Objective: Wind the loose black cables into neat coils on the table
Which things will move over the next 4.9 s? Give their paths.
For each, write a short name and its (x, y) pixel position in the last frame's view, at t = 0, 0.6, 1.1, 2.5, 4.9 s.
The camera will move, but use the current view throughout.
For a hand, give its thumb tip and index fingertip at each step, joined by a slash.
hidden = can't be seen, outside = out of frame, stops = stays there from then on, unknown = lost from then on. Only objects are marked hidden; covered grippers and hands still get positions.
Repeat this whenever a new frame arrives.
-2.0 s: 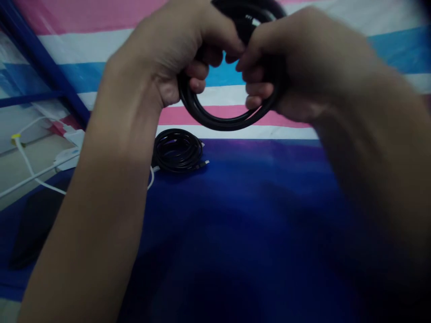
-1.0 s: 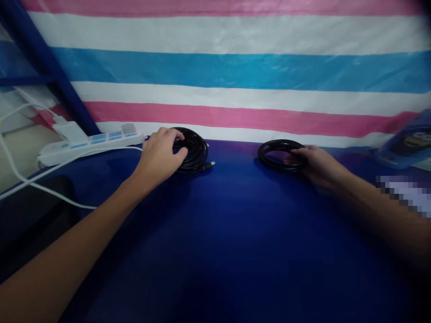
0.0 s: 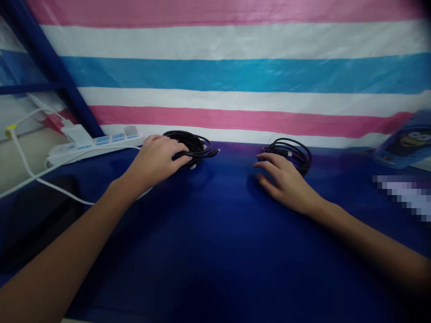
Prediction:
thick black cable coil: (185, 148) (182, 153) (180, 151) (178, 158) (182, 148)
left hand: (191, 156)/(190, 155) (193, 172)/(197, 162) (190, 166)/(189, 153) (199, 179)/(197, 174) (280, 54)/(303, 59)
right hand: (259, 176)/(254, 167) (259, 177)/(253, 170) (258, 178)/(252, 171) (264, 171)/(260, 167) (265, 70)/(254, 84)

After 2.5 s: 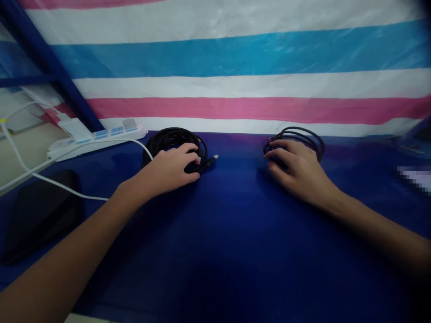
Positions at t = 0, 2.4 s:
thick black cable coil: (175, 151) (173, 138)
left hand: (198, 173)/(197, 167) (292, 3)/(324, 12)
right hand: (269, 163)/(264, 159) (272, 41)/(259, 61)

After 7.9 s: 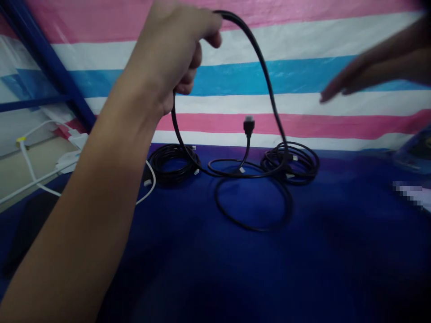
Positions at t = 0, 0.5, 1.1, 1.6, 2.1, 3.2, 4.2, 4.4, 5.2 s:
long black HDMI cable: (232, 135) (236, 165) (246, 111) (236, 113) (235, 91) (257, 144) (258, 116) (257, 125) (245, 127)
left hand: (220, 41)/(214, 46) (242, 73)/(256, 62) (182, 47)/(192, 28) (196, 53)/(203, 50) (159, 11)/(166, 4) (309, 17)/(283, 69) (246, 71)/(245, 60) (248, 86)/(252, 77) (248, 84)/(243, 77)

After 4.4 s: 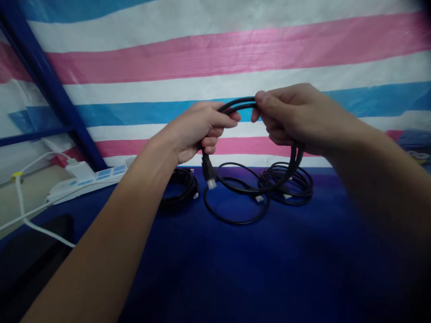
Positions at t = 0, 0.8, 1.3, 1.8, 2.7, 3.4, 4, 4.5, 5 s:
long black HDMI cable: (251, 157) (239, 159) (228, 103) (251, 125) (265, 99) (291, 140) (296, 162) (305, 102) (295, 110)
left hand: (239, 125)/(242, 119) (239, 125)/(234, 120) (194, 95)/(176, 103) (239, 99)/(234, 100) (244, 57)/(250, 64) (355, 45)/(336, 51) (304, 99)/(305, 99) (277, 54)/(274, 48) (281, 47)/(271, 37)
right hand: (252, 95)/(256, 121) (236, 102)/(244, 131) (326, 31)/(254, 62) (260, 99)/(254, 120) (275, 68)/(281, 97) (285, 121)/(265, 127) (287, 138)/(257, 144) (296, 52)/(275, 88) (284, 67)/(266, 91)

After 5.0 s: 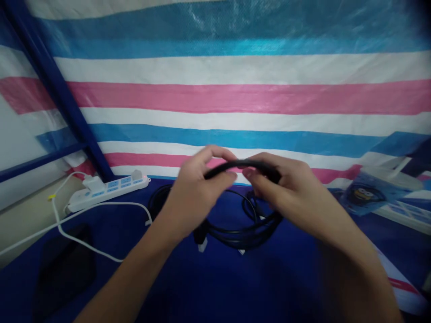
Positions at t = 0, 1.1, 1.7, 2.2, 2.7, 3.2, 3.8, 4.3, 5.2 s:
long black HDMI cable: (241, 205) (256, 186) (252, 194) (248, 192) (240, 166) (240, 169) (233, 154) (238, 155) (246, 152)
left hand: (236, 172)/(233, 162) (245, 151)/(246, 156) (238, 141)/(211, 174) (218, 135)/(205, 170) (215, 131)/(202, 166) (185, 131)/(201, 157) (172, 141)/(184, 166) (217, 143)/(201, 164) (226, 142)/(216, 169)
right hand: (241, 173)/(236, 170) (266, 162)/(269, 160) (276, 158)/(251, 157) (290, 147)/(259, 143) (300, 132)/(250, 154) (290, 145)/(266, 134) (270, 200)/(241, 156) (253, 164)/(256, 140) (270, 147)/(272, 157)

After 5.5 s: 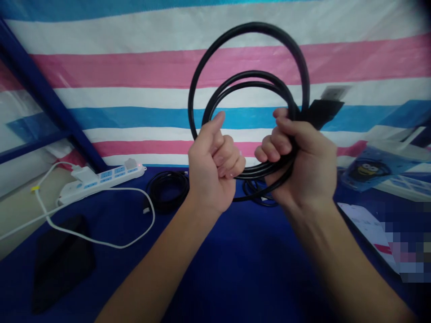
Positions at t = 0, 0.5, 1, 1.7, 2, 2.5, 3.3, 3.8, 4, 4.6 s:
long black HDMI cable: (249, 117) (247, 134) (244, 129) (244, 132) (243, 133) (231, 144) (230, 132) (207, 123) (236, 128) (246, 148)
left hand: (227, 115)/(211, 155) (186, 80)/(191, 141) (186, 91)/(185, 140) (195, 94)/(182, 139) (192, 90)/(189, 141) (206, 113)/(176, 138) (187, 105)/(156, 129) (164, 103)/(161, 132) (214, 115)/(195, 140) (243, 138)/(213, 151)
right hand: (278, 115)/(278, 115) (257, 130)/(253, 126) (268, 114)/(251, 123) (274, 112)/(255, 119) (278, 106)/(256, 110) (251, 136)/(251, 144) (326, 98)/(314, 127) (301, 109)/(236, 110) (248, 129)/(245, 115) (247, 140)/(252, 138)

